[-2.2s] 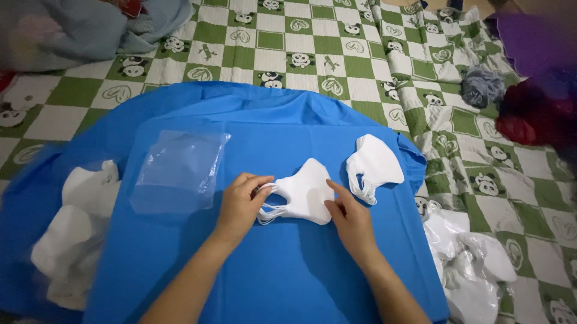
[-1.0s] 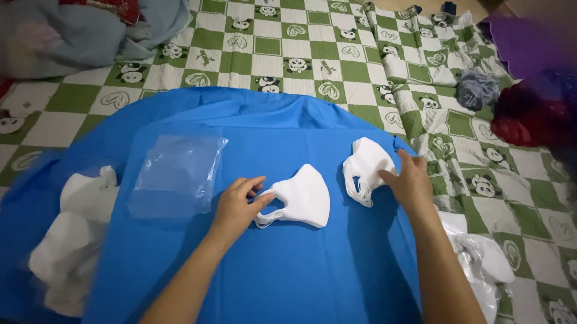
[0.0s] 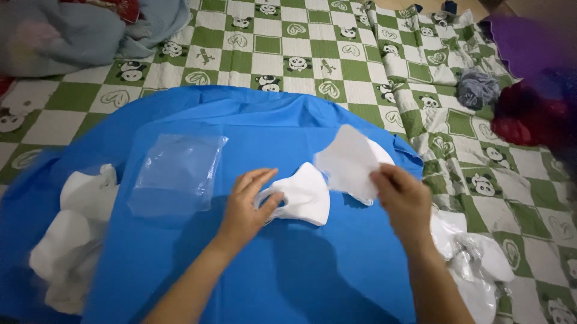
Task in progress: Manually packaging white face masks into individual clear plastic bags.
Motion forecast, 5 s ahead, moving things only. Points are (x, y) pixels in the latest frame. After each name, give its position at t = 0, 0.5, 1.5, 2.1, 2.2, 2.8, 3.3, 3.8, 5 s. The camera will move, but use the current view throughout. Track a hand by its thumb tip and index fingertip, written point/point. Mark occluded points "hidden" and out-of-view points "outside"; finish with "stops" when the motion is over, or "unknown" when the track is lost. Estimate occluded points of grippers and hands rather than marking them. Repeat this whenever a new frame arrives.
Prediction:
white face mask: (349, 163) (307, 191) (303, 194) (304, 195) (304, 195) (304, 195) hidden hidden hidden
white face mask: (381, 155) (381, 155) (381, 155) (371, 162) (372, 162) (359, 160) (306, 190) (302, 195) (305, 195)
left hand: (282, 196)/(276, 174) (263, 188)/(264, 173) (265, 203)/(273, 187) (275, 199)/(268, 182) (275, 198)/(268, 182) (278, 195)/(274, 170) (266, 189)/(264, 169) (272, 202)/(272, 183) (274, 196)/(268, 181)
right hand: (374, 174)/(378, 167) (333, 204)/(338, 178) (327, 207)/(319, 194) (376, 175)/(398, 155) (376, 177)/(397, 156) (382, 169)/(385, 161) (332, 203)/(337, 180) (325, 206)/(322, 188) (373, 177)/(394, 154)

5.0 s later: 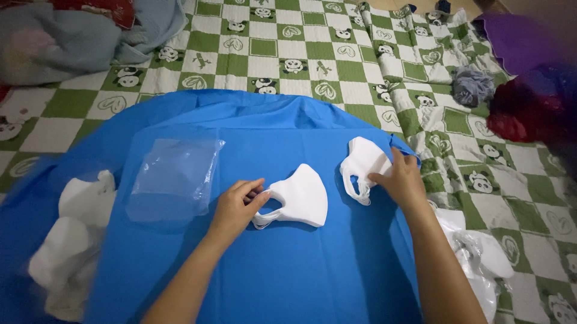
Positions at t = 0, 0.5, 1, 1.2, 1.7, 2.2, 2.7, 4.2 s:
white face mask: (367, 162) (369, 162) (305, 182) (301, 189) (299, 195) (301, 195) (301, 195) hidden
white face mask: hidden hidden (370, 164) (370, 164) (370, 164) (370, 164) (366, 161) (309, 182)
left hand: (271, 197)/(264, 183) (271, 197)/(263, 181) (275, 207)/(263, 169) (266, 196)/(264, 175) (267, 205)/(268, 185) (269, 202)/(263, 182) (270, 194)/(260, 180) (269, 195)/(264, 169)
right hand: (370, 176)/(390, 152) (382, 169)/(391, 158) (335, 194)/(337, 175) (326, 199)/(329, 175) (321, 204)/(314, 188) (338, 192)/(333, 179) (370, 176)/(387, 155) (335, 193)/(341, 173)

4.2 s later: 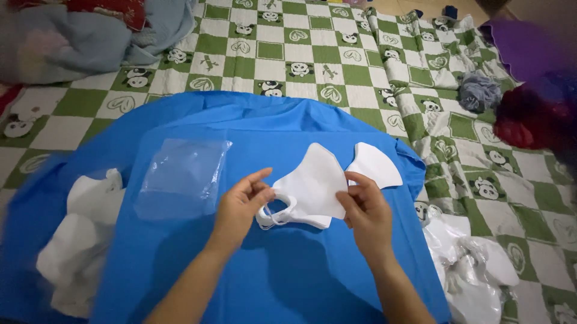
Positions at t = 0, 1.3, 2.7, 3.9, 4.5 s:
white face mask: (314, 183) (311, 188) (304, 197) stops
white face mask: (376, 167) (376, 167) (376, 167) (370, 166) (371, 155)
left hand: (274, 195)/(269, 170) (254, 193)/(254, 162) (267, 204)/(271, 189) (273, 196)/(266, 184) (272, 191)/(269, 175)
right hand: (339, 195)/(345, 175) (333, 203)/(343, 184) (329, 208)/(325, 192) (376, 181)/(394, 163) (393, 167)/(401, 159)

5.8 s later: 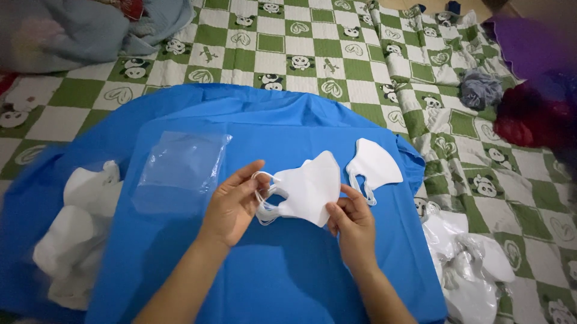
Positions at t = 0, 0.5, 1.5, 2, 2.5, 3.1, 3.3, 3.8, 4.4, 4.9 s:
white face mask: (376, 163) (376, 163) (376, 163) (376, 163) (370, 161) (345, 171) (317, 181) (306, 191) stops
left hand: (254, 184)/(261, 164) (255, 185)/(263, 163) (267, 197)/(273, 182) (275, 198)/(269, 178) (275, 190)/(267, 176) (283, 193)/(275, 164) (286, 201)/(276, 165) (270, 191)/(272, 177) (265, 198)/(272, 183) (278, 199)/(268, 177)
right hand: (330, 206)/(335, 185) (335, 205)/(344, 185) (326, 202)/(324, 187) (355, 190)/(355, 173) (374, 177)/(395, 159) (371, 180)/(373, 172) (345, 197)/(349, 176) (329, 201)/(331, 179) (328, 203)/(320, 190) (379, 174)/(394, 155)

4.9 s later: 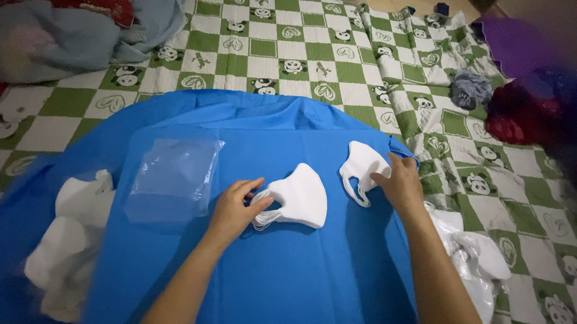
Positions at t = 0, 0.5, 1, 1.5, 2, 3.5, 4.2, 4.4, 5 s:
white face mask: (365, 164) (367, 162) (370, 162) (366, 163) (310, 187) (301, 195) (301, 195) (301, 195) hidden
white face mask: hidden hidden hidden hidden (370, 166) (370, 166) (368, 163) (344, 175) (304, 191)
left hand: (273, 202)/(263, 181) (272, 198)/(262, 180) (272, 198)/(262, 180) (272, 194)/(264, 173) (265, 194)/(266, 173) (273, 199)/(263, 180) (270, 194)/(269, 175) (279, 199)/(275, 171) (261, 192)/(258, 172)
right hand: (374, 174)/(388, 155) (377, 174)/(391, 158) (390, 171)/(388, 157) (392, 172)/(396, 169) (337, 200)/(341, 179) (375, 176)/(389, 151) (384, 169)/(385, 163) (366, 180)/(370, 170) (331, 199)/(334, 174)

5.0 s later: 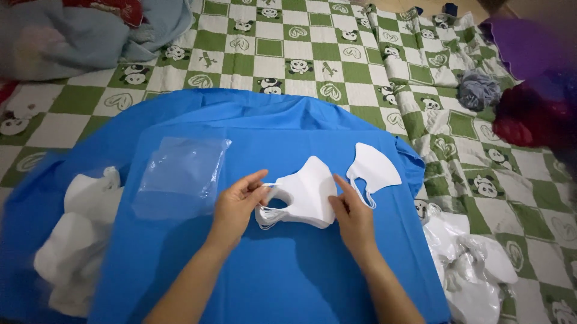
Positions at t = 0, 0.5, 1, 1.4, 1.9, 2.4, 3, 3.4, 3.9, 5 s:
white face mask: (375, 167) (375, 167) (375, 167) (370, 166) (369, 165) (328, 180) (306, 194) (305, 194) (307, 194) hidden
white face mask: hidden hidden hidden hidden hidden (374, 164) (374, 164) (374, 164) (368, 166) (323, 185)
left hand: (266, 191)/(263, 171) (277, 203)/(274, 179) (275, 201)/(270, 180) (274, 198)/(267, 179) (275, 198)/(267, 178) (288, 204)/(275, 165) (270, 195)/(275, 181) (270, 200)/(275, 183) (276, 194)/(266, 176) (284, 206)/(275, 171)
right hand: (334, 199)/(338, 175) (328, 202)/(323, 183) (354, 184)/(352, 169) (377, 175)/(392, 153) (380, 175)/(389, 155) (355, 182)/(359, 167) (330, 197)/(330, 177) (325, 200)/(319, 188) (374, 175)/(379, 160) (343, 199)/(343, 180)

